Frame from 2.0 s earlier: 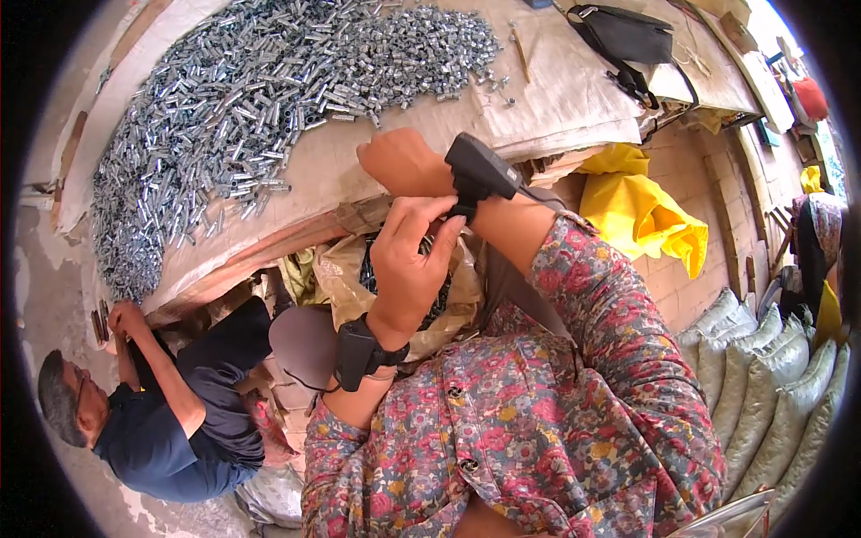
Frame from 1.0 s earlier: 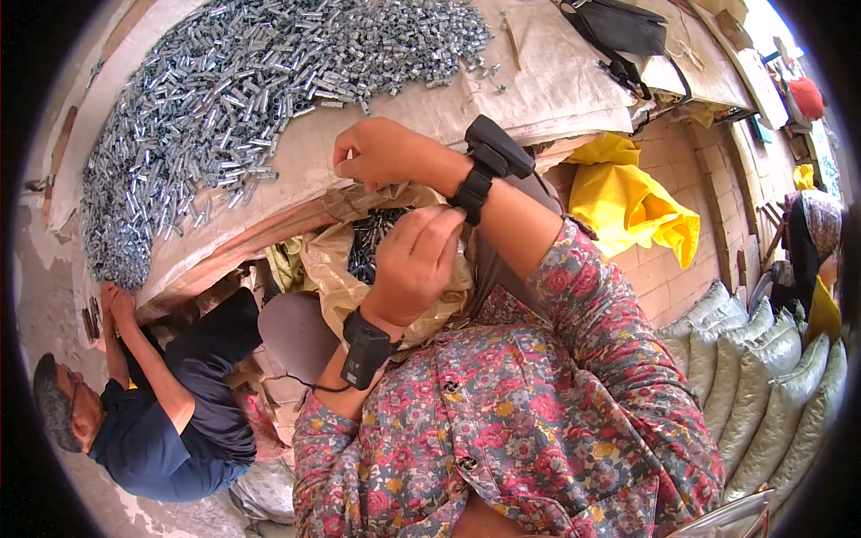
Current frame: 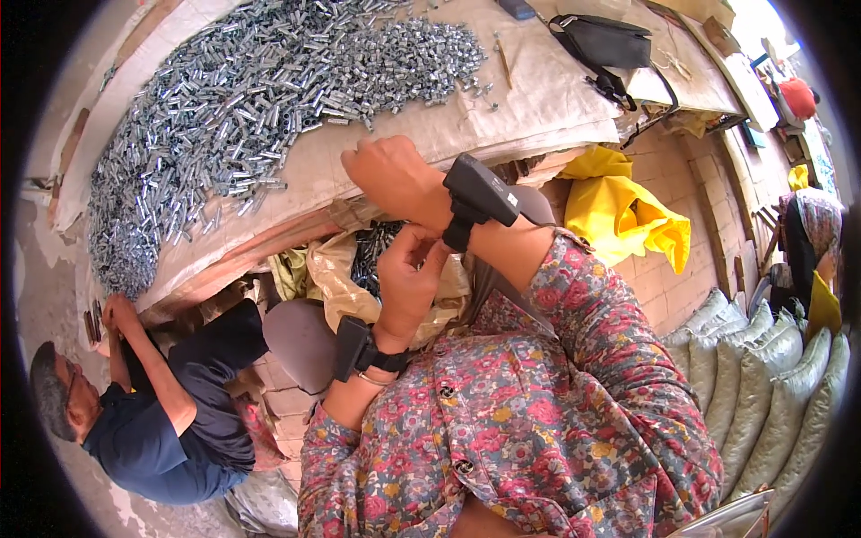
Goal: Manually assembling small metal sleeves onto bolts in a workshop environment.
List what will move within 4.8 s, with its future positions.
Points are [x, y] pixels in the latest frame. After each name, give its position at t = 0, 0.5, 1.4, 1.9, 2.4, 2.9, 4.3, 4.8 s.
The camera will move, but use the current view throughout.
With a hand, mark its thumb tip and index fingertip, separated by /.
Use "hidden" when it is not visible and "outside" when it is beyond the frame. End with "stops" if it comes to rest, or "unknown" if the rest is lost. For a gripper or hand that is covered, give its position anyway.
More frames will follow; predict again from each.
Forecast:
left hand: [449, 246]/[441, 235] [446, 258]/[434, 251] [477, 240]/[470, 230] [267, 176]/[244, 158] [313, 155]/[290, 126] [344, 156]/[337, 125] [340, 169]/[335, 160] [340, 161]/[340, 157]
right hand: [371, 170]/[367, 164] [353, 197]/[356, 192] [465, 121]/[465, 117] [459, 95]/[459, 88] [411, 102]/[414, 99] [377, 141]/[379, 133] [372, 142]/[370, 136] [354, 137]/[355, 145]

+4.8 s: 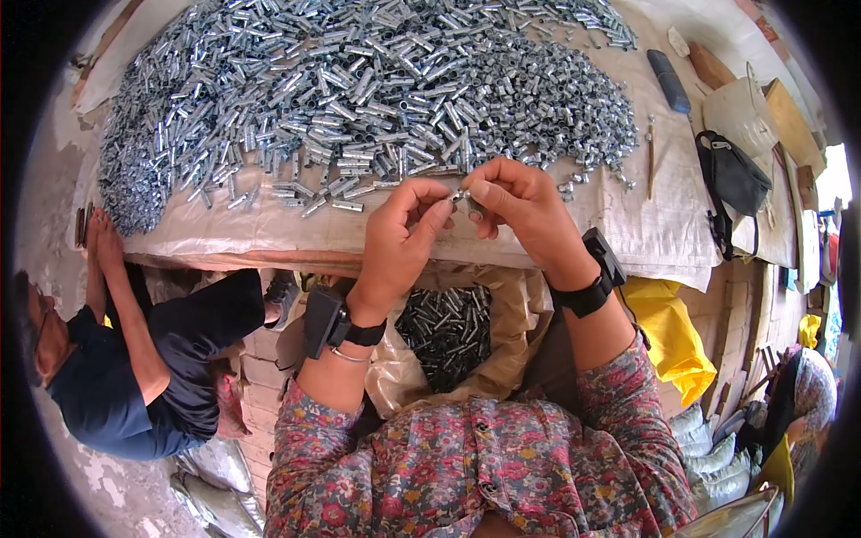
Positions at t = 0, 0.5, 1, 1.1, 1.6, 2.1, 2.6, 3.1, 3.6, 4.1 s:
silver metal sleeve: [453, 198] [454, 203] [443, 231] [437, 236] hidden hidden hidden hidden hidden hidden
silver metal sleeve: hidden hidden hidden hidden hidden [426, 174] [434, 191] [458, 202] [457, 207] [460, 246]
left hand: [446, 205]/[445, 196] [444, 206]/[446, 201] [429, 215]/[438, 222] [425, 216]/[434, 225] [450, 231]/[443, 221] [431, 180]/[426, 166] [432, 192]/[442, 179] [450, 210]/[455, 196] [448, 213]/[451, 203] [450, 241]/[453, 241]
right hand: [477, 185]/[470, 190] [471, 192]/[464, 198] [458, 218]/[451, 223] [454, 223]/[448, 228] [499, 185]/[501, 175] [491, 179]/[498, 172] [505, 187]/[501, 175] [473, 204]/[468, 191] [476, 216]/[471, 200] [468, 252]/[466, 241]

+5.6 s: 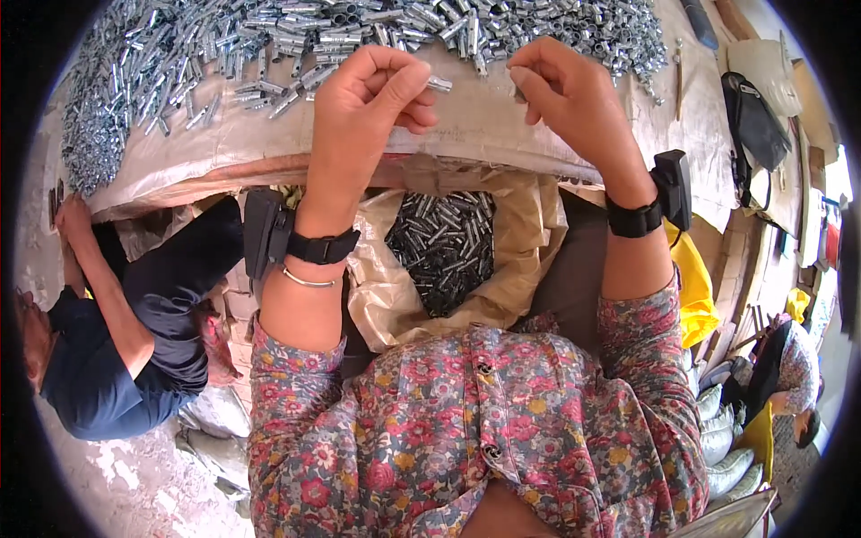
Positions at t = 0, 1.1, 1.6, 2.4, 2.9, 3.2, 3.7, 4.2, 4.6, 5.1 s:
silver metal sleeve: [437, 85] [467, 101] [553, 92] [474, 137] hidden hidden hidden hidden hidden hidden
silver metal sleeve: hidden hidden hidden hidden hidden [388, 85] [384, 64] [400, 78] [438, 93] [436, 90]
small metal cone nut: hidden hidden hidden hidden hidden hidden hidden [480, 85] [464, 92] [460, 92]
left hand: [422, 74]/[421, 74] [439, 96]/[448, 94] [506, 79]/[513, 89] [462, 114]/[471, 122] [470, 178]/[463, 173] [388, 96]/[385, 84] [403, 70]/[390, 59] [391, 71]/[394, 66] [417, 84]/[422, 76] [417, 87]/[417, 80]
right hand: [519, 76]/[517, 70] [505, 90]/[491, 93] [571, 76]/[556, 76] [496, 125]/[491, 123] [499, 83]/[503, 75] [495, 81]/[504, 70] [491, 64]/[499, 52] [485, 91]/[482, 82] [468, 104]/[466, 85] [470, 104]/[468, 88]

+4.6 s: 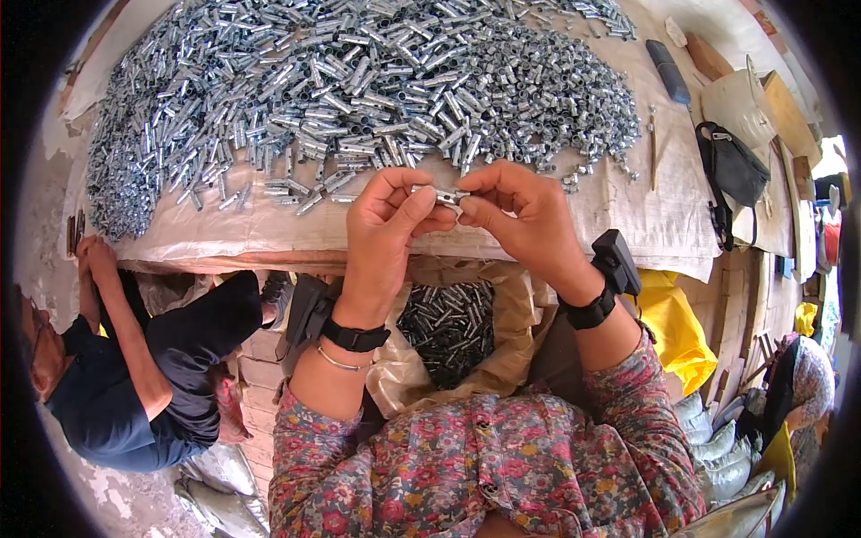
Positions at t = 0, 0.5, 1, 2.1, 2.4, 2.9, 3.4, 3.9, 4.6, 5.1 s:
silver metal sleeve: hidden hidden hidden [420, 185] [426, 182] [445, 187] [459, 195] [464, 203] [480, 261] hidden
left hand: [424, 190]/[428, 181] [424, 192]/[424, 185] [428, 198]/[433, 189] [447, 230]/[439, 226] [419, 197]/[417, 191] [432, 189]/[438, 184] [438, 195]/[447, 191] [445, 205]/[451, 196] [468, 241]/[464, 244] [455, 188]/[459, 173]
right hand: [466, 206]/[464, 188] [468, 205]/[465, 191] [467, 209]/[466, 198] [496, 168]/[502, 160] [493, 171]/[494, 163] [492, 182]/[488, 170] [481, 201]/[476, 186] [483, 207]/[479, 198] [534, 183]/[545, 179] [533, 185]/[537, 176]

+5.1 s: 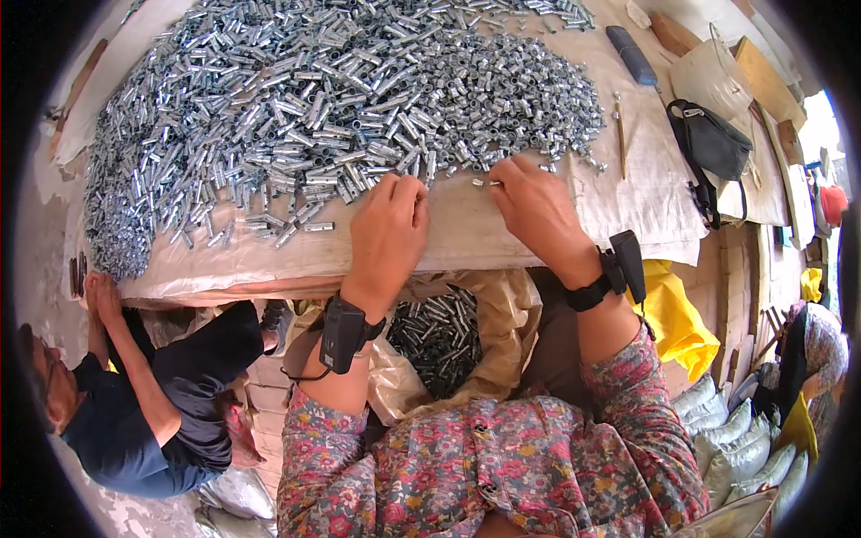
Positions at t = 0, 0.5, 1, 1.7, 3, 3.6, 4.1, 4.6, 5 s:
silver metal sleeve: [418, 199] [411, 209] [421, 210] [435, 216] hidden hidden hidden hidden hidden
silver metal sleeve: hidden hidden hidden hidden hidden [425, 206] [405, 206] [414, 207] [416, 209]
small metal cone nut: [495, 183] [436, 209] [437, 211] [447, 216] hidden hidden hidden hidden hidden
left hand: [421, 204]/[422, 189] [414, 211]/[421, 190] [401, 207]/[410, 201] [417, 220]/[421, 209] [432, 184]/[427, 165] [426, 220]/[428, 185] [403, 209]/[403, 194] [405, 207]/[409, 194] [406, 210]/[411, 197]
right hand: [497, 190]/[501, 181] [444, 219]/[438, 204] [444, 220]/[440, 207] [452, 216]/[451, 215] [480, 188]/[483, 180] [443, 209]/[435, 198] [437, 217]/[433, 203] [444, 214]/[440, 202] [445, 216]/[441, 204]

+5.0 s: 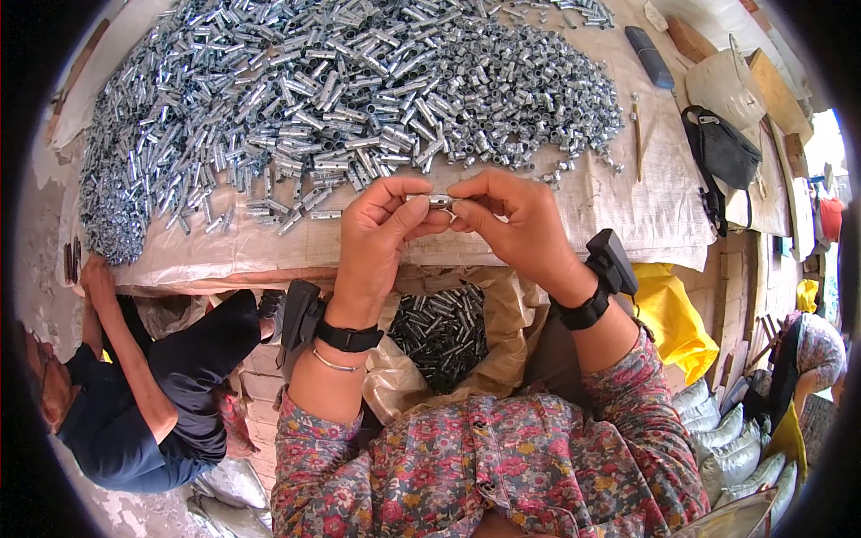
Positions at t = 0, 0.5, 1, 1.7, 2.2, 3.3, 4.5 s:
silver metal sleeve: [430, 200] [433, 201] [434, 202] [452, 219] [461, 185] [457, 182] [452, 175]
left hand: [421, 200]/[426, 187] [420, 201]/[426, 189] [425, 206]/[427, 192] [435, 209]/[448, 207] [433, 180]/[445, 184] [431, 178]/[436, 185] [433, 178]/[438, 190]
right hand: [461, 209]/[457, 196] [463, 208]/[453, 194] [463, 208]/[455, 194] [463, 219]/[468, 211] [483, 187]/[472, 172] [486, 182]/[475, 166] [486, 181]/[474, 166]

